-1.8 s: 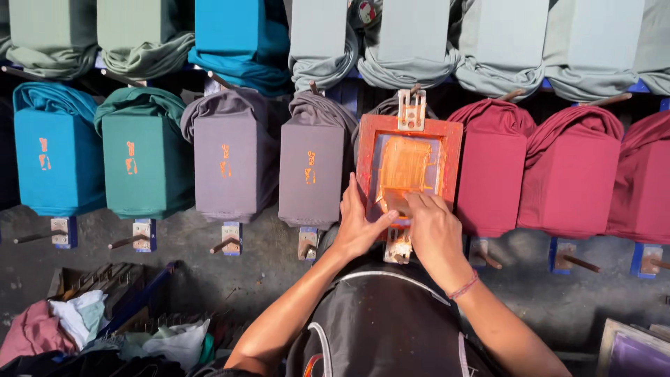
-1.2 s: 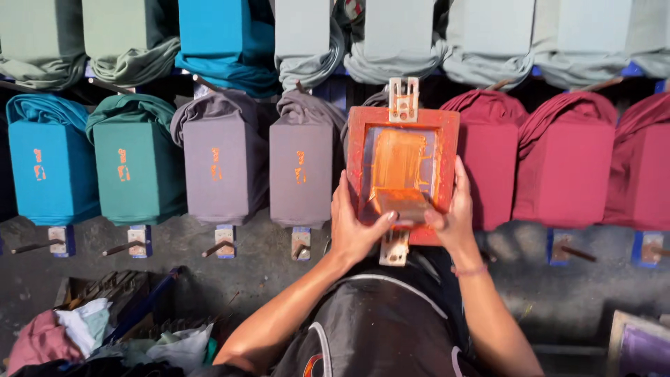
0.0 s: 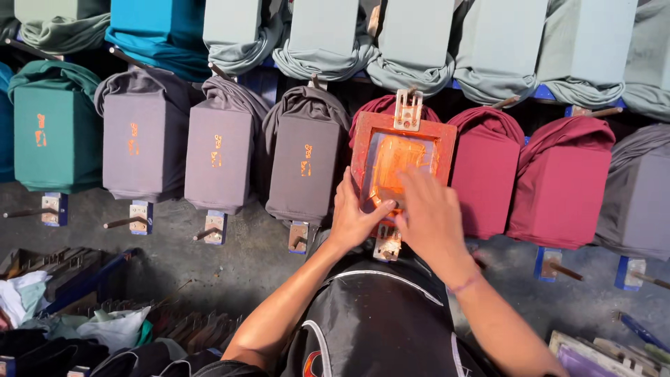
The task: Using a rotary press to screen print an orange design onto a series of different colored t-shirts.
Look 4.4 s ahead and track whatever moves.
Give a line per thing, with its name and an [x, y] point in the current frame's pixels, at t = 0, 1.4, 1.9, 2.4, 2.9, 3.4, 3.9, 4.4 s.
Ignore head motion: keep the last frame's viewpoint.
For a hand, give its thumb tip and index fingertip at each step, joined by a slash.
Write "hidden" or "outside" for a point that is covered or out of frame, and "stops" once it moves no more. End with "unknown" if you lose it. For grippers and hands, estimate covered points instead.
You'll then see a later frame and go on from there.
red wooden screen printing frame: [399, 176] [413, 176] [474, 197] [510, 194] [507, 188] stops
small wooden squeegee: [395, 198] [411, 209] [471, 218] [516, 206] [512, 208] [493, 204] [508, 171] [508, 212]
left hand: [396, 206]/[346, 168] [406, 211]/[351, 161] [480, 212]/[417, 178] [534, 200]/[453, 178] [518, 204]/[448, 176] [506, 203]/[442, 176] [492, 202]/[442, 175] [509, 217]/[443, 174]
right hand: [398, 219]/[398, 174] [430, 221]/[467, 164] [489, 218]/[519, 186] [535, 198]/[543, 176] [536, 207]/[545, 173] [503, 217]/[493, 201] [514, 186]/[491, 170] [491, 238]/[519, 181]

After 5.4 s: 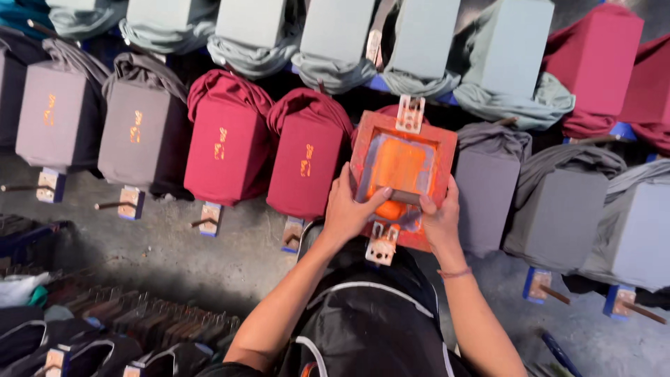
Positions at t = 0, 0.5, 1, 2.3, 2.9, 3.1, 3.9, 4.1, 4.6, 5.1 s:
red wooden screen printing frame: [399, 181] [399, 179] [396, 181] [502, 203] [504, 201] [500, 206] [499, 203] [496, 203] [598, 233] [601, 226]
small wooden squeegee: [400, 196] [394, 203] [402, 179] [506, 214] [500, 228] [495, 194] [486, 230] [497, 234] [601, 246] [600, 255]
left hand: [390, 192]/[346, 163] [388, 206]/[345, 170] [377, 200]/[346, 168] [512, 210]/[445, 182] [501, 226]/[441, 189] [492, 228]/[439, 191] [498, 239]/[437, 189] [494, 237]/[435, 189] [627, 250]/[535, 207] [634, 260]/[546, 213]
right hand: [420, 193]/[448, 172] [396, 223]/[394, 181] [398, 191]/[387, 178] [528, 203]/[548, 182] [483, 253]/[506, 200] [493, 208]/[478, 194] [479, 257]/[488, 214] [510, 246]/[548, 207] [619, 242]/[638, 221] [614, 259]/[634, 216]

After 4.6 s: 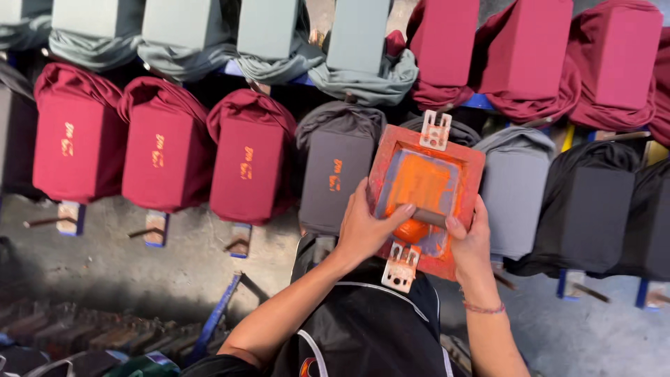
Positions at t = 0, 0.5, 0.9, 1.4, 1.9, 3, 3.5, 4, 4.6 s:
red wooden screen printing frame: [421, 202] [436, 196] [434, 193] [431, 197] [432, 194] [536, 212] stops
small wooden squeegee: [424, 215] [436, 225] [429, 210] [437, 175] [436, 224] [537, 235] [524, 224] [533, 185] [545, 240]
left hand: [415, 214]/[366, 181] [439, 225]/[382, 187] [425, 216]/[379, 186] [421, 223]/[376, 188] [430, 231]/[376, 185] [559, 246]/[479, 201] [547, 236]/[472, 196] [533, 236]/[467, 197] [549, 247]/[471, 197]
right hand: [442, 210]/[474, 189] [453, 228]/[484, 185] [434, 224]/[423, 213] [444, 190]/[436, 172] [425, 248]/[485, 176] [553, 240]/[575, 195] [529, 239]/[521, 230] [538, 200]/[527, 181] [567, 246]/[590, 206]

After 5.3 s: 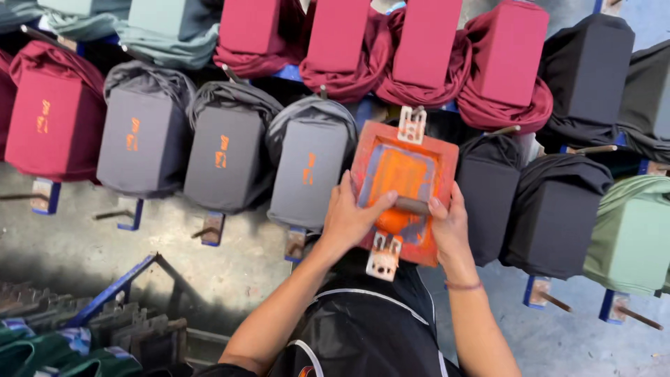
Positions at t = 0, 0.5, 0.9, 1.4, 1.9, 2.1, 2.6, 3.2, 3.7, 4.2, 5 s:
red wooden screen printing frame: [401, 193] [402, 194] [399, 194] [398, 198] [397, 194] [401, 196] [508, 218] [508, 217] [502, 213] [501, 214] [609, 248]
small wooden squeegee: [408, 204] [402, 217] [399, 206] [408, 177] [399, 223] [401, 222] [516, 225] [509, 237] [496, 226] [494, 239] [618, 255]
left hand: [396, 197]/[348, 172] [395, 214]/[350, 179] [390, 212]/[347, 178] [387, 221]/[349, 182] [392, 228]/[346, 178] [395, 229]/[347, 180] [529, 226]/[450, 193] [513, 239]/[445, 200] [500, 237]/[442, 197] [503, 250]/[439, 197] [655, 261]/[542, 219]
right hand: [425, 190]/[449, 173] [424, 214]/[453, 186] [398, 220]/[390, 211] [414, 188]/[404, 170] [411, 238]/[461, 189] [414, 225]/[450, 182] [537, 213]/[545, 195] [485, 255]/[514, 208] [507, 236]/[487, 233] [497, 255]/[494, 223] [641, 244]/[633, 224]

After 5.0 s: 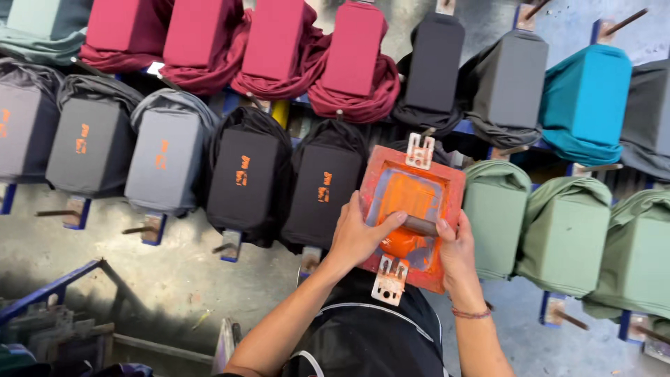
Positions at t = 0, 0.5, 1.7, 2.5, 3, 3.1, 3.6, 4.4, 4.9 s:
red wooden screen printing frame: [408, 218] [419, 215] [414, 210] [414, 210] [494, 237] [516, 238] stops
small wooden squeegee: [416, 224] [420, 238] [411, 229] [417, 239] [499, 250] [523, 247] [515, 253] [524, 212] [521, 262]
left hand: [409, 219]/[357, 192] [420, 240]/[368, 201] [401, 226]/[364, 195] [409, 242]/[364, 194] [503, 246]/[435, 205] [532, 243]/[455, 207] [530, 255]/[463, 215] [515, 256]/[456, 214] [521, 264]/[455, 214]
right hand: [433, 212]/[453, 200] [437, 238]/[464, 204] [421, 242]/[407, 226] [439, 246]/[471, 214] [518, 243]/[538, 218] [540, 235]/[553, 214] [527, 256]/[556, 217] [528, 221]/[517, 209] [499, 284]/[536, 221]

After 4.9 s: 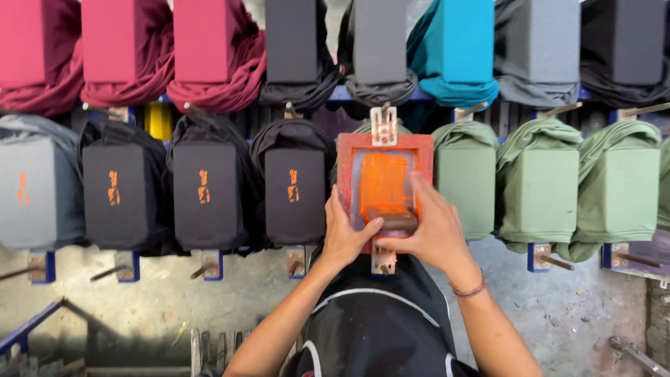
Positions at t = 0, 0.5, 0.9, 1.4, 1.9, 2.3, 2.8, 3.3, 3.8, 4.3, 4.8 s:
red wooden screen printing frame: [384, 193] [402, 189] [475, 201] [491, 185] [484, 189] [484, 184] [487, 187] [487, 186] [551, 198] [591, 186] [588, 185]
small wooden squeegee: [393, 220] [405, 205] [476, 215] [495, 204] [494, 214] [480, 200] [483, 167] [499, 215] [562, 221] [600, 207] [573, 208]
left hand: [384, 223]/[332, 185] [391, 199]/[347, 176] [489, 212]/[419, 188] [511, 203]/[436, 181] [499, 213]/[428, 184] [491, 204]/[423, 181] [487, 214]/[426, 183] [496, 221]/[426, 180] [582, 216]/[489, 180] [621, 206]/[529, 181] [603, 211]/[517, 181]
right hand: [376, 247]/[406, 175] [423, 213]/[455, 170] [496, 209]/[519, 178] [512, 200]/[527, 159] [514, 214]/[525, 167] [490, 213]/[476, 206] [494, 178]/[481, 163] [505, 235]/[545, 169] [584, 207]/[587, 176] [618, 192]/[614, 157] [577, 217]/[570, 202]

